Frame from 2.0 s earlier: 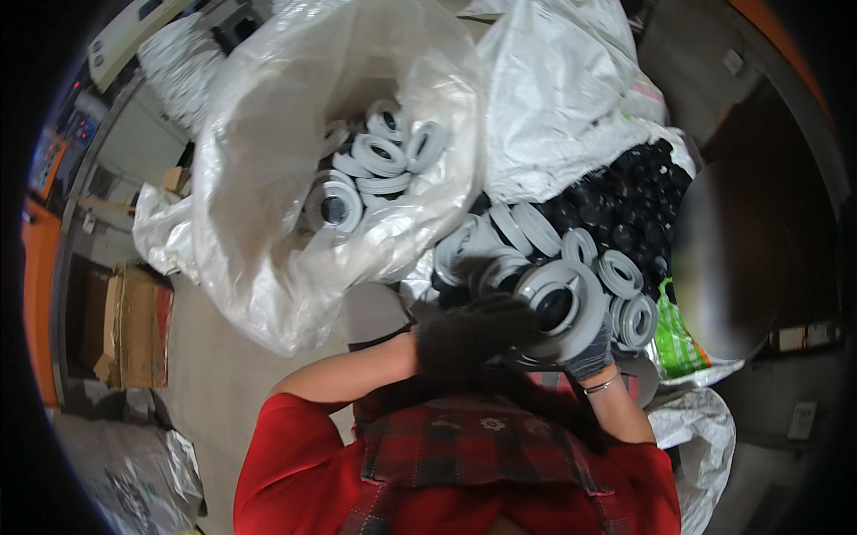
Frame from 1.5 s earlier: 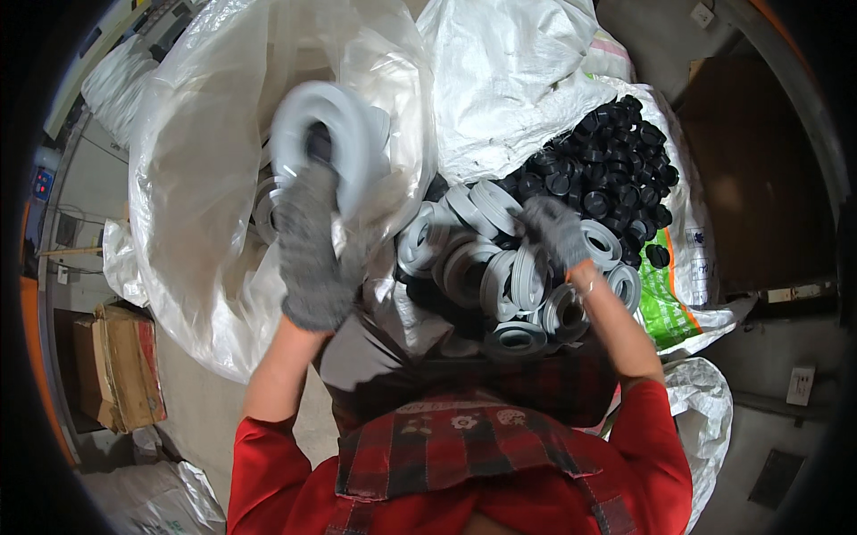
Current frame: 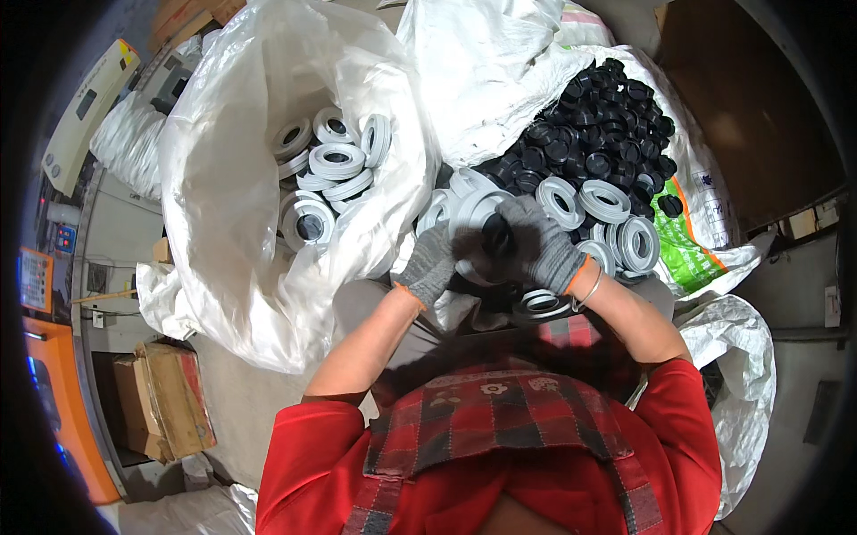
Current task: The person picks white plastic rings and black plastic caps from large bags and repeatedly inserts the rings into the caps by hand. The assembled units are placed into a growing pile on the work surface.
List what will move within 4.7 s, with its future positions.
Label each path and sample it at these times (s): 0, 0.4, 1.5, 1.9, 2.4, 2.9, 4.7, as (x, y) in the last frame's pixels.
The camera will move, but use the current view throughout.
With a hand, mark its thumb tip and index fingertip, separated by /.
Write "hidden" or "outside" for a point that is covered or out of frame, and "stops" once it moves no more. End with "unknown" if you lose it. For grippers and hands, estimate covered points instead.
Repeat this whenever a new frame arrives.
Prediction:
white plastic ring: (485, 238) (499, 228) (470, 248) (483, 243) (286, 161) stops
black plastic cap: (498, 235) (496, 237) (490, 242) (474, 226) hidden hidden hidden
white plastic ring: (438, 218) (438, 218) (438, 218) (438, 218) (438, 218) (440, 225) (498, 252)
left hand: (462, 239)/(468, 226) (496, 276)/(501, 236) (465, 292)/(466, 243) (459, 282)/(467, 239) (383, 209)/(371, 173) (462, 186)/(441, 168) (483, 305)/(487, 250)
right hand: (490, 256)/(494, 212) (496, 252)/(493, 230) (483, 266)/(486, 211) (481, 272)/(473, 231) (535, 484)/(473, 449) (514, 410)/(420, 341) (497, 277)/(477, 252)

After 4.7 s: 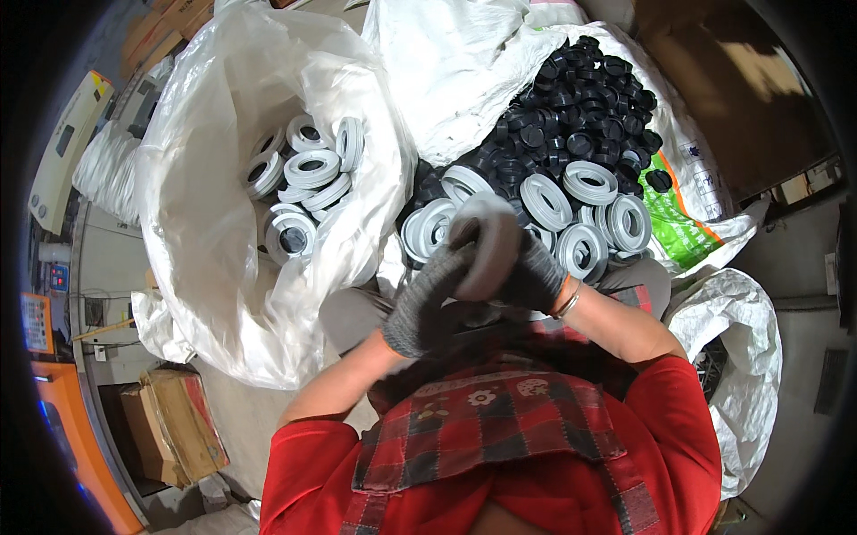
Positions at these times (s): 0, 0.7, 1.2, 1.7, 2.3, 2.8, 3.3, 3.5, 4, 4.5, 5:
white plastic ring: (485, 246) (289, 129) hidden hidden hidden hidden hidden hidden hidden hidden hidden
black plastic cap: (466, 237) (288, 128) hidden hidden hidden hidden hidden hidden hidden hidden hidden
white plastic ring: hidden (430, 217) (435, 247) (435, 224) (445, 247) (455, 268) (478, 246) (471, 242) (460, 250) (452, 249) (453, 253)
black plastic cap: hidden hidden hidden (476, 205) (460, 256) (463, 271) (467, 241) (461, 241) (447, 243) (445, 247) (443, 251)
left hand: (472, 304)/(470, 247) (390, 202)/(373, 163) (455, 237)/(468, 229) (421, 214)/(412, 211) (439, 265)/(433, 257) (435, 278)/(451, 262) (475, 303)/(471, 250) (459, 306)/(462, 253) (458, 303)/(455, 255) (459, 299)/(447, 257) (439, 308)/(436, 252)
right hand: (485, 272)/(462, 249) (497, 160)/(508, 159) (499, 186)/(504, 181) (483, 222)/(491, 196) (449, 293)/(452, 235) (466, 296)/(452, 246) (463, 277)/(458, 235) (470, 260)/(466, 225) (453, 286)/(446, 237) (458, 274)/(459, 230) (446, 275)/(431, 234)

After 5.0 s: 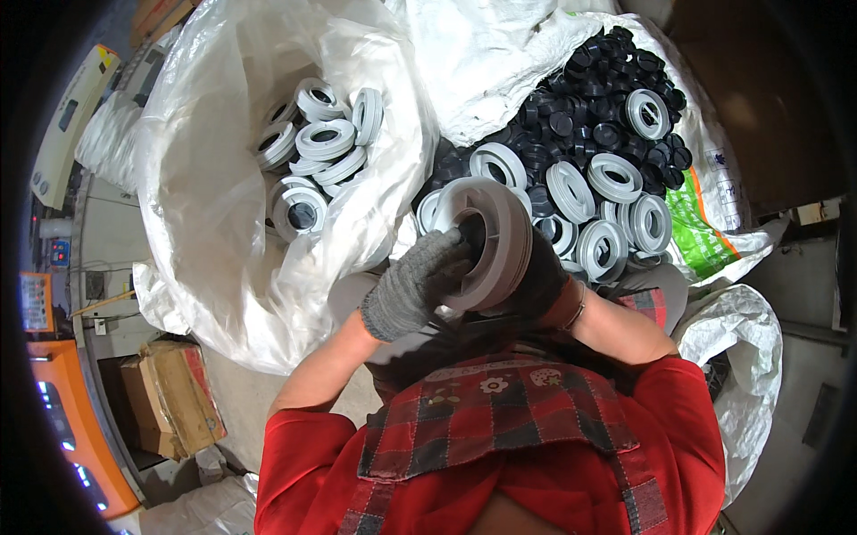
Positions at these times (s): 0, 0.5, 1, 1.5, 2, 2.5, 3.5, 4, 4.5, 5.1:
white plastic ring: (481, 245) (482, 240) (462, 230) (467, 237) (464, 273) (463, 233) (327, 102) (357, 99) stops
black plastic cap: (469, 241) (470, 235) (476, 241) (482, 248) hidden hidden (331, 101) hidden hidden hidden
white plastic ring: hidden hidden hidden hidden (505, 216) (505, 216) (491, 215) (483, 235) (491, 269) (485, 265)
black plastic cap: hidden hidden hidden hidden hidden hidden hidden (500, 237) (501, 270) (495, 268)
left hand: (458, 299)/(460, 240) (461, 292)/(478, 260) (455, 293)/(448, 244) (450, 286)/(445, 251) (456, 255)/(452, 247) (471, 251)/(468, 227) (495, 235)/(506, 223) (477, 237)/(479, 227) (479, 276)/(488, 249) (478, 273)/(478, 255)
right hand: (470, 266)/(460, 223) (471, 275)/(460, 233) (473, 259)/(477, 202) (488, 277)/(483, 208) (483, 289)/(463, 260) (476, 245)/(475, 227) (537, 211)/(551, 172) (491, 259)/(495, 212) (493, 292)/(487, 248) (492, 286)/(480, 245)

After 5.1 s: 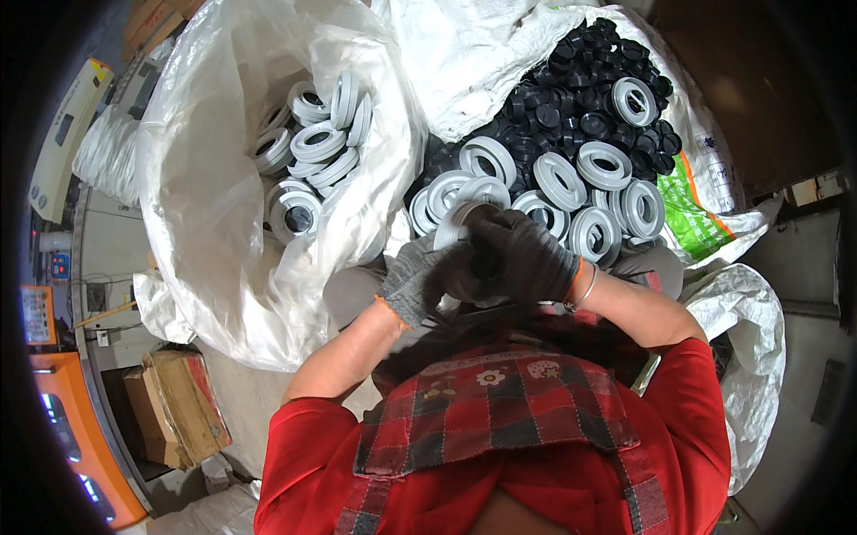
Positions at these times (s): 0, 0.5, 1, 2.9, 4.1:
white plastic ring: (473, 250) (464, 251) (465, 225) (276, 131) (276, 131)
black plastic cap: (485, 254) (477, 258) (487, 224) hidden hidden
white plastic ring: (560, 182) (560, 182) (560, 182) (468, 210) (471, 225)
left hand: (469, 262)/(469, 245) (455, 239)/(463, 230) (485, 267)/(477, 237) (457, 231)/(469, 224) (460, 223)/(468, 215)
right hand: (483, 273)/(468, 232) (475, 282)/(471, 226) (480, 242)/(473, 212) (495, 249)/(483, 208) (487, 259)/(478, 199)

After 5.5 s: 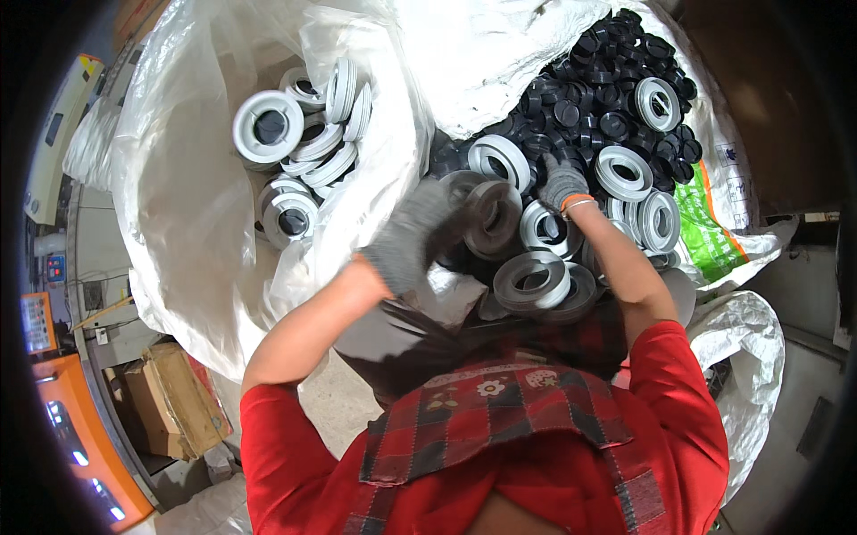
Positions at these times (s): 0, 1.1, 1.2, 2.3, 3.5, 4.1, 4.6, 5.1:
white plastic ring: (268, 127) (298, 125) stops
black plastic cap: (270, 127) (298, 122) stops
white plastic ring: (491, 217) (485, 247) (485, 249) (273, 151) (296, 211) stops
black plastic cap: hidden (500, 249) (500, 251) (270, 150) (296, 211) stops
white plastic ring: (498, 162) (498, 162) (498, 162) (498, 162) (446, 213) (469, 235) (467, 235) (276, 87)
black plastic cap: hidden hidden hidden hidden (465, 215) (497, 228) (466, 234) hidden
left hand: (446, 225)/(470, 198) (476, 242)/(480, 231) (476, 246)/(481, 233) (386, 206)/(339, 164) (444, 222)/(448, 205) (485, 278)/(480, 234) (436, 283)/(450, 246) (483, 205)/(475, 178)
right hand: (547, 182)/(549, 157) (505, 278)/(497, 229) (506, 281)/(495, 231) (514, 164)/(534, 142) (462, 237)/(464, 196) (484, 261)/(484, 216) (485, 250)/(477, 208) (563, 178)/(576, 179)

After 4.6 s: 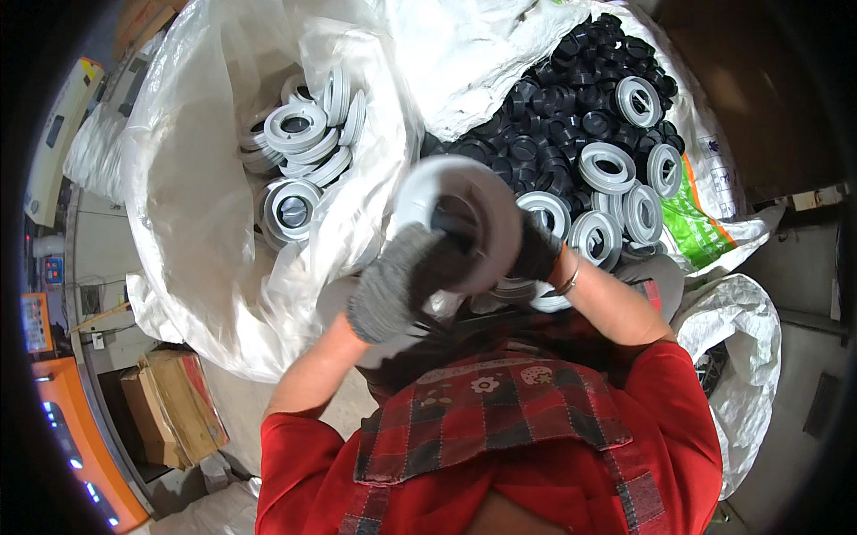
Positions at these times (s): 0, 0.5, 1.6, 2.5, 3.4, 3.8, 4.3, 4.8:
white plastic ring: (457, 223) (279, 88) stops
white plastic ring: hidden (466, 213) (465, 201) (460, 232) (491, 216) (486, 216) (306, 103) (297, 110)
black plastic cap: hidden hidden (484, 199) (481, 230) (474, 206) (394, 152) (303, 100) (297, 108)
left hand: (427, 268)/(439, 230) (473, 202)/(465, 178) (455, 210)/(461, 196) (458, 245)/(467, 216) (487, 277)/(500, 232) (459, 269)/(465, 213) (395, 185)/(397, 137) (439, 219)/(433, 206)
right hand: (475, 240)/(466, 200) (551, 178)/(564, 179) (470, 226)/(482, 181) (472, 250)/(474, 210) (482, 249)/(473, 205) (504, 225)/(493, 199) (512, 153)/(528, 149) (521, 172)/(522, 162)

